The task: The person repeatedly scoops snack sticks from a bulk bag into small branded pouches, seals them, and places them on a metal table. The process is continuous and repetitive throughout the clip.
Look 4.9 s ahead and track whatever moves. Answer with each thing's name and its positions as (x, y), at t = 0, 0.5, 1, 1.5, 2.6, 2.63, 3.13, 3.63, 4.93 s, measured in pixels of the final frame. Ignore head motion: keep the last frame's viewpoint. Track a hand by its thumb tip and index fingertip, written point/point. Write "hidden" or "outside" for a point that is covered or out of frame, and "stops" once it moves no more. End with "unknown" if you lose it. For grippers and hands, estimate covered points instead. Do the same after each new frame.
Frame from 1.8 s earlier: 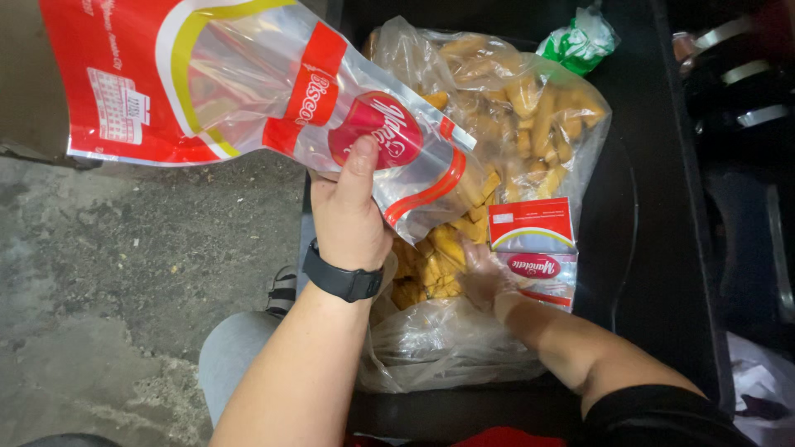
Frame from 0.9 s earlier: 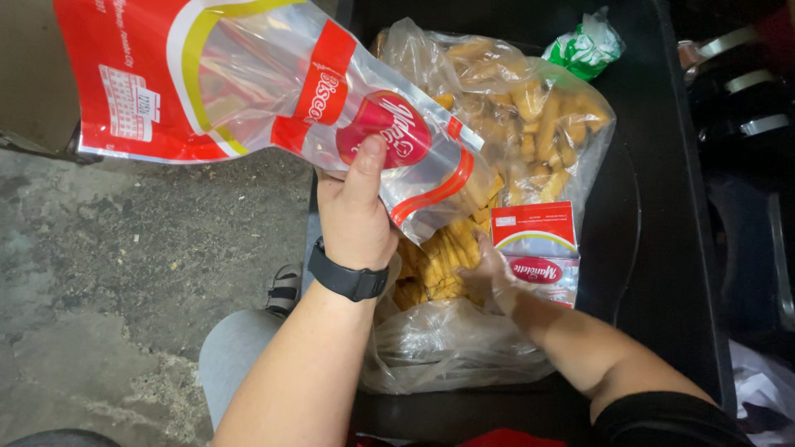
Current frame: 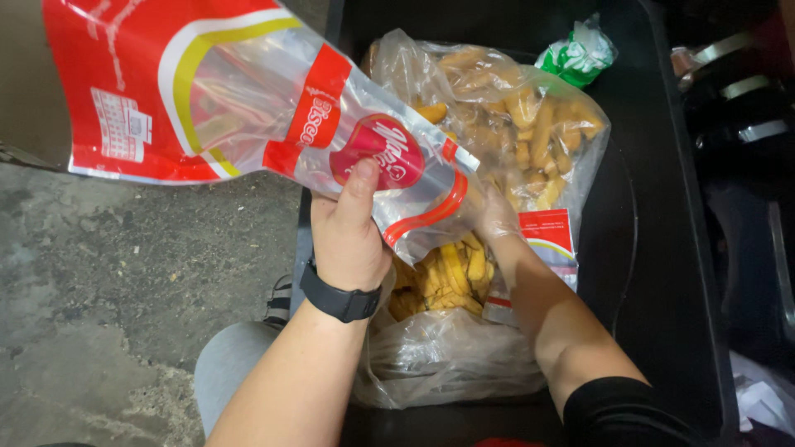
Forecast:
red and clear Manolette pouch: (273, 114) (283, 110) (320, 107) (387, 84) (404, 126) (408, 127) (389, 138) (350, 119) (341, 121)
bunch of golden snack sticks: (470, 199) (471, 191) (438, 198) (445, 207) (418, 158) (417, 156) (380, 135) (334, 114) (324, 113)
few golden snack sticks: hidden hidden hidden hidden hidden hidden hidden (446, 262) (474, 179)
left hand: (364, 165)/(360, 132) (353, 146)/(351, 118) (346, 124)/(377, 103) (438, 174)/(437, 135) (439, 188)/(450, 168) (437, 188)/(447, 165) (402, 163)/(397, 131) (372, 143)/(369, 112) (354, 137)/(360, 109)
right hand: (458, 180)/(470, 164) (461, 206)/(469, 177) (445, 236)/(434, 183) (446, 231)/(442, 177) (442, 211)/(444, 180) (448, 211)/(449, 180) (426, 217)/(427, 195) (437, 270)/(453, 231) (528, 190)/(521, 178)

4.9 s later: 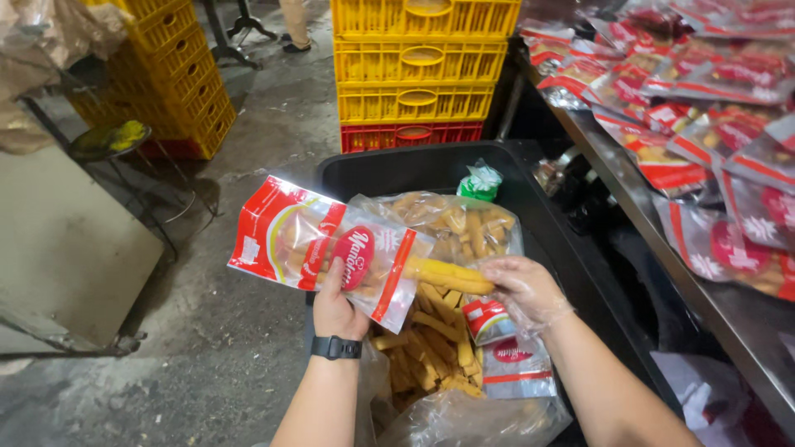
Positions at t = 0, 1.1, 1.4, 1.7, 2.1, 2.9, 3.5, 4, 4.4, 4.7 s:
red and clear Manolette pouch: (329, 251) (354, 253) (384, 264) (389, 267) (395, 272) (432, 339) (412, 296) (412, 292) (417, 295) (421, 327)
bunch of golden snack sticks: (317, 248) (345, 251) (373, 256) (377, 261) (381, 268) (423, 367) (414, 327) (415, 323) (419, 335) (435, 356)
few golden snack sticks: (445, 274) (399, 273) (414, 280) (412, 280) (409, 279) (430, 348) (412, 303) (414, 299) (419, 315) hidden
left hand: (341, 259)/(343, 240) (381, 278)/(362, 250) (401, 288)/(390, 261) (408, 293)/(397, 266) (427, 313)/(426, 302) (425, 370)/(426, 334) (394, 313)/(398, 296) (401, 314)/(402, 291) (410, 334)/(409, 305) (410, 332)/(410, 304)
right hand: (489, 272)/(482, 265) (443, 293)/(438, 289) (450, 289)/(438, 282) (455, 286)/(443, 278) (462, 278)/(443, 279) (482, 272)/(486, 255) (419, 322)/(405, 302) (423, 316)/(410, 293) (439, 294)/(431, 272) (442, 285)/(435, 276)

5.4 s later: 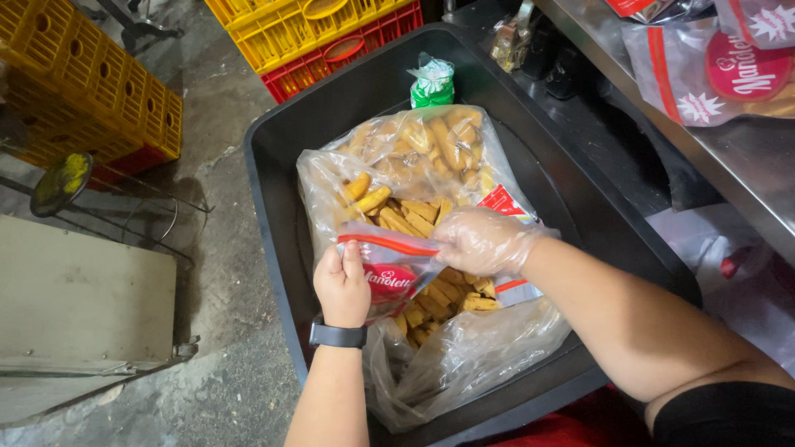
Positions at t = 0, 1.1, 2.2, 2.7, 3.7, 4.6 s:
red and clear Manolette pouch: (388, 271) (407, 272) (422, 277) (422, 278) (372, 280) outside
left hand: (352, 244)/(356, 255) (378, 240)/(377, 255) (398, 245)/(397, 252) (405, 248)/(406, 246) (330, 226)/(336, 229) (350, 227)/(332, 209)
right hand: (441, 257)/(446, 251) (434, 260)/(440, 248) (425, 255)/(428, 249) (422, 252)/(424, 249) (394, 276)/(403, 278) (660, 49)/(659, 33)

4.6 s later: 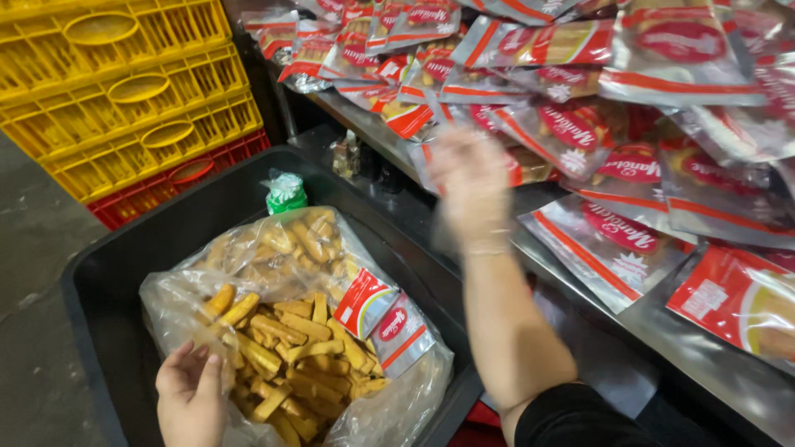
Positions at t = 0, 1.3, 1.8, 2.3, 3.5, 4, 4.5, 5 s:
red and clear Manolette pouch: (375, 310) (389, 303) (388, 302) (382, 301) (328, 327) (315, 319) (312, 336) (307, 338)
left hand: (216, 349)/(189, 335) (257, 335)/(231, 325) (267, 330)/(243, 320) (286, 329)/(260, 318) (327, 331)/(323, 324) (293, 330)/(293, 336) (342, 348)/(338, 337) (324, 332)/(327, 338)
right hand: (441, 152)/(438, 143) (412, 291)/(412, 279) (407, 288)/(406, 277) (376, 282)/(381, 275) (328, 314)/(320, 313) (349, 273)/(351, 268) (320, 334)/(323, 332) (333, 336)/(326, 343)

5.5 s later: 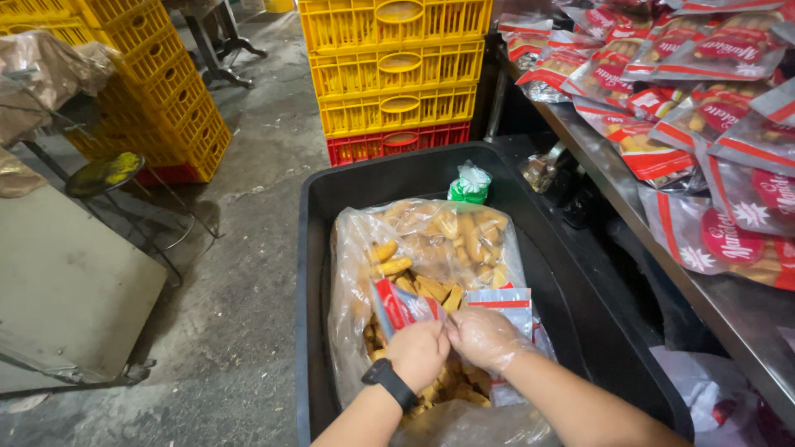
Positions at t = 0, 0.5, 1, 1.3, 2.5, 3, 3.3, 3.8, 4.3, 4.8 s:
red and clear Manolette pouch: (407, 317) (409, 298) (432, 307) (428, 290) (489, 329) (453, 283) (460, 297) (442, 219) (284, 251) (251, 268)
left hand: (451, 340)/(446, 350) (434, 321)/(434, 323) (466, 344)/(453, 351) (466, 338)/(454, 348) (393, 288)/(399, 289) (361, 280)/(369, 284) (378, 294)/(385, 289) (344, 267)/(348, 259) (348, 286)/(348, 266) (338, 284)/(327, 267)
right hand: (455, 324)/(461, 324) (442, 331)/(428, 322) (439, 306)/(429, 303) (437, 291)/(427, 290) (465, 312)/(443, 307) (528, 269)/(511, 278) (550, 258)/(520, 272) (557, 252)/(508, 239) (428, 283)/(391, 290) (400, 364)/(398, 329)

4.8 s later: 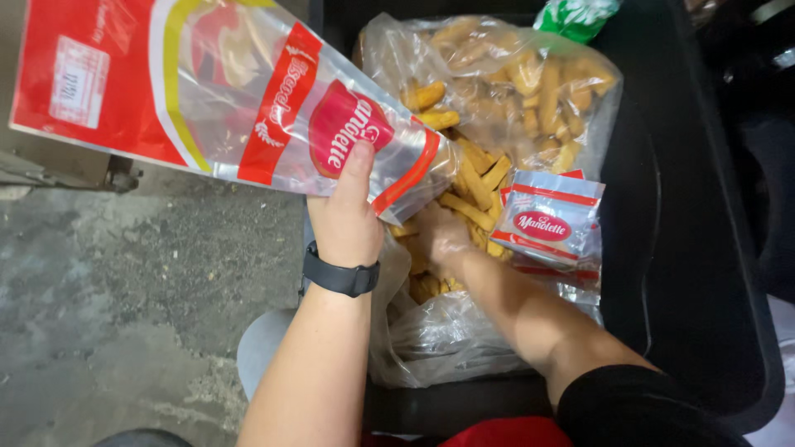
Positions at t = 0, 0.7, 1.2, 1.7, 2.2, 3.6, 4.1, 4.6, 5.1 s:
red and clear Manolette pouch: (242, 106) (259, 101) (278, 110) (285, 114) (290, 110) (310, 107) (316, 109) (309, 111) (297, 109)
left hand: (362, 149)/(348, 120) (386, 142)/(360, 112) (400, 142)/(380, 115) (405, 139)/(385, 113) (408, 139)/(388, 111) (424, 135)/(409, 110) (427, 139)/(411, 113) (426, 139)/(410, 111) (413, 139)/(399, 113)
right hand: (410, 231)/(413, 193) (480, 225)/(481, 196) (465, 232)/(457, 193) (464, 233)/(458, 204) (464, 236)/(475, 198) (462, 230)/(475, 194) (459, 242)/(486, 191) (463, 240)/(482, 195) (451, 207)/(449, 189)

